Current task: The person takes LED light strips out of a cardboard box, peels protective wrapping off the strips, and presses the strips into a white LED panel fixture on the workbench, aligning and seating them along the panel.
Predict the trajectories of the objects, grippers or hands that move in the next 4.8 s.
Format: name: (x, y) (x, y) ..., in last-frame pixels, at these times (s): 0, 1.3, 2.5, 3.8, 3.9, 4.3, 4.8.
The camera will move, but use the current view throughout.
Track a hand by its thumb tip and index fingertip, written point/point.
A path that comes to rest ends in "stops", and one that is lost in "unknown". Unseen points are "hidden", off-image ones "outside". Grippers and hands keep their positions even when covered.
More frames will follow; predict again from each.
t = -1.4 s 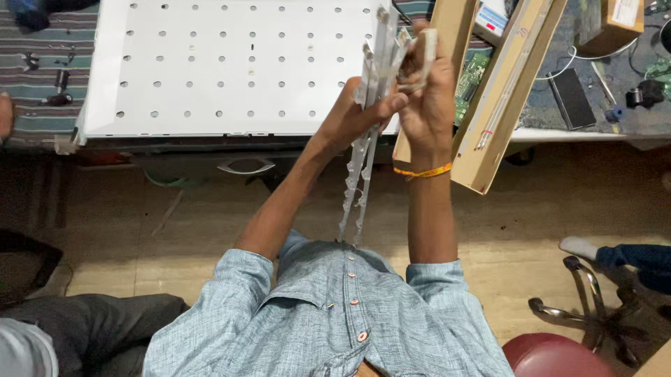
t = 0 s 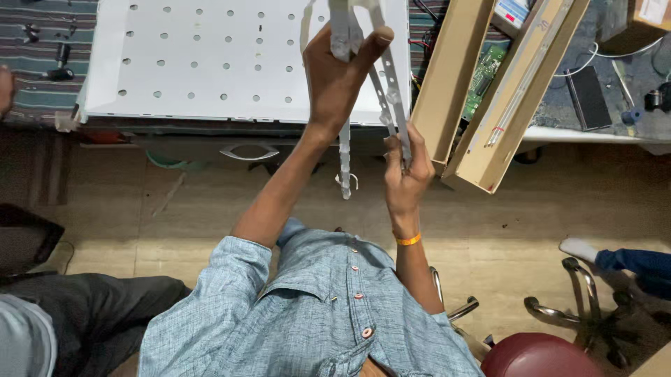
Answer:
bundle of LED strips: (344, 73) (289, 101) (429, 151) (437, 133) (442, 129) (446, 126) (437, 125)
white LED strip: (390, 94) (368, 62) (401, 110) stops
white LED strip: (396, 89) (368, 59) (400, 107) stops
left hand: (387, 39)/(364, 60) (299, 73)/(297, 105) (449, 160)/(457, 153) (448, 138)/(446, 127) (451, 140)/(441, 127) (453, 137)/(442, 121) (434, 137)/(433, 122)
right hand: (394, 140)/(403, 122) (313, 61)/(310, 49) (473, 143)/(471, 137) (470, 106)/(481, 94) (475, 112)/(479, 99) (460, 113)/(474, 104) (457, 118)/(469, 100)

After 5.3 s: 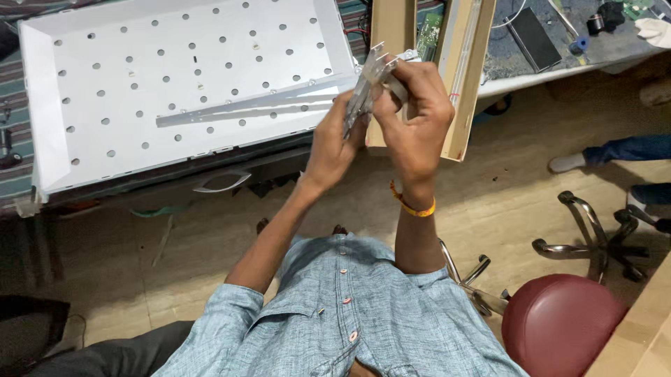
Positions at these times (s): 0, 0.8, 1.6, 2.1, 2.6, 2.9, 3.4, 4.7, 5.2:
bundle of LED strips: (359, 99) (361, 112) (374, 100) (378, 92) (465, 66) (459, 50) (472, 26) stops
white LED strip: (288, 98) (288, 98) (288, 98) (288, 98) (288, 98) (288, 98) (288, 98) (213, 104) (215, 102)
white LED strip: (288, 93) (288, 93) (288, 93) (288, 93) (288, 93) (288, 93) (288, 93) (158, 59) outside
left hand: (366, 116)/(359, 92) (373, 131)/(363, 108) (384, 104)/(380, 91) (351, 26)/(361, 8) (339, 165)/(343, 160) (351, 183)/(355, 180) (326, 161)/(320, 155) (179, 133)/(177, 126) (140, 39)/(136, 39)
right hand: (376, 89)/(387, 64) (369, 77)/(410, 40) (394, 79)/(427, 32) (372, 183)/(373, 175) (454, 59)/(462, 40) (439, 50)/(454, 35) (422, 85)/(440, 63) (288, 107)/(279, 100) (240, 11)/(236, 6)

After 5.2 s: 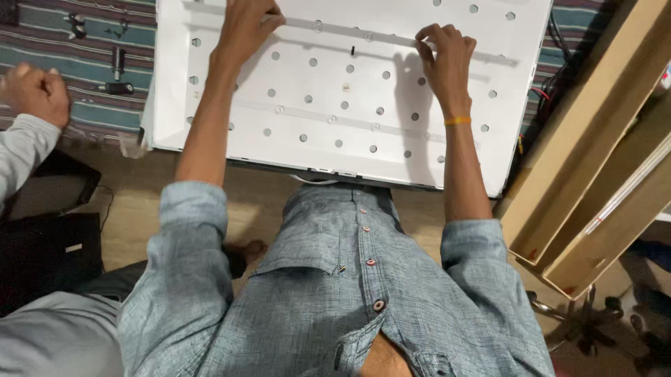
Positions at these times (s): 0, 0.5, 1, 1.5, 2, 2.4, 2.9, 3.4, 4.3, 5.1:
white LED strip: (351, 34) (358, 14) (362, 1) outside outside outside outside (348, 4) (353, 13) outside
left hand: (292, 15)/(286, 12) (314, 13)/outside (364, 17)/outside (342, 1)/outside outside outside outside (318, 17)/outside (301, 25)/(297, 1) (309, 8)/outside
right hand: (414, 34)/(415, 29) (425, 25)/(431, 5) (412, 27)/outside (410, 11)/outside outside outside (397, 5)/outside (393, 27)/outside (409, 53)/(433, 24) (419, 23)/outside

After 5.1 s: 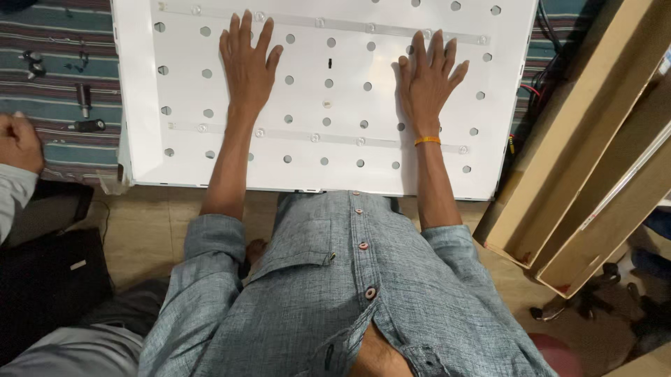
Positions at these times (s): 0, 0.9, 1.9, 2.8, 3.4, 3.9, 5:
white LED strip: (322, 24) (343, 16) (343, 16) hidden hidden hidden (338, 16)
left hand: (283, 39)/(272, 9) (259, 90)/(250, 76) (265, 138)/(265, 123) (260, 140)/(255, 130) (258, 135)/(254, 125) (253, 140)/(252, 130) unknown
right hand: (398, 49)/(417, 19) (425, 106)/(429, 89) (413, 148)/(414, 135) (408, 153)/(410, 142) (406, 149)/(408, 138) (400, 157)/(405, 137) (464, 39)/(484, 10)

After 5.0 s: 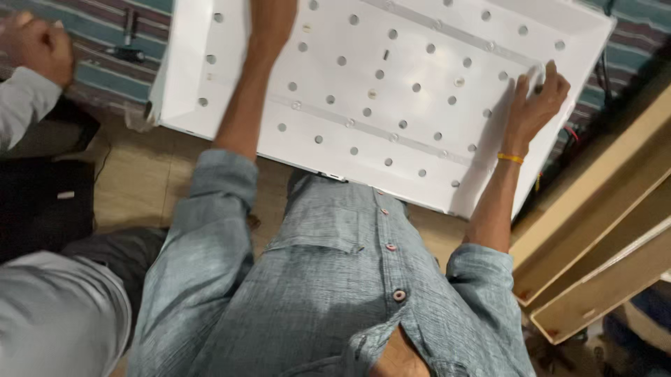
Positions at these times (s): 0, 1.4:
right hand: (527, 67)/(558, 43) (552, 68)/(564, 44)

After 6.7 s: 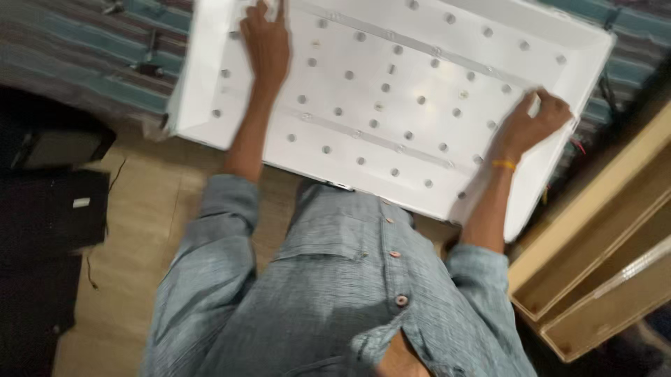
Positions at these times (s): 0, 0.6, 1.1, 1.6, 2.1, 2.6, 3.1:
left hand: (281, 9)/outside (294, 2)/outside (296, 1)/outside outside (295, 14)/outside (297, 8)/outside (297, 5)/outside
right hand: (538, 75)/(547, 71) (542, 79)/(545, 77) (544, 79)/(547, 74) (545, 81)/(550, 74) (537, 92)/(557, 68) stops

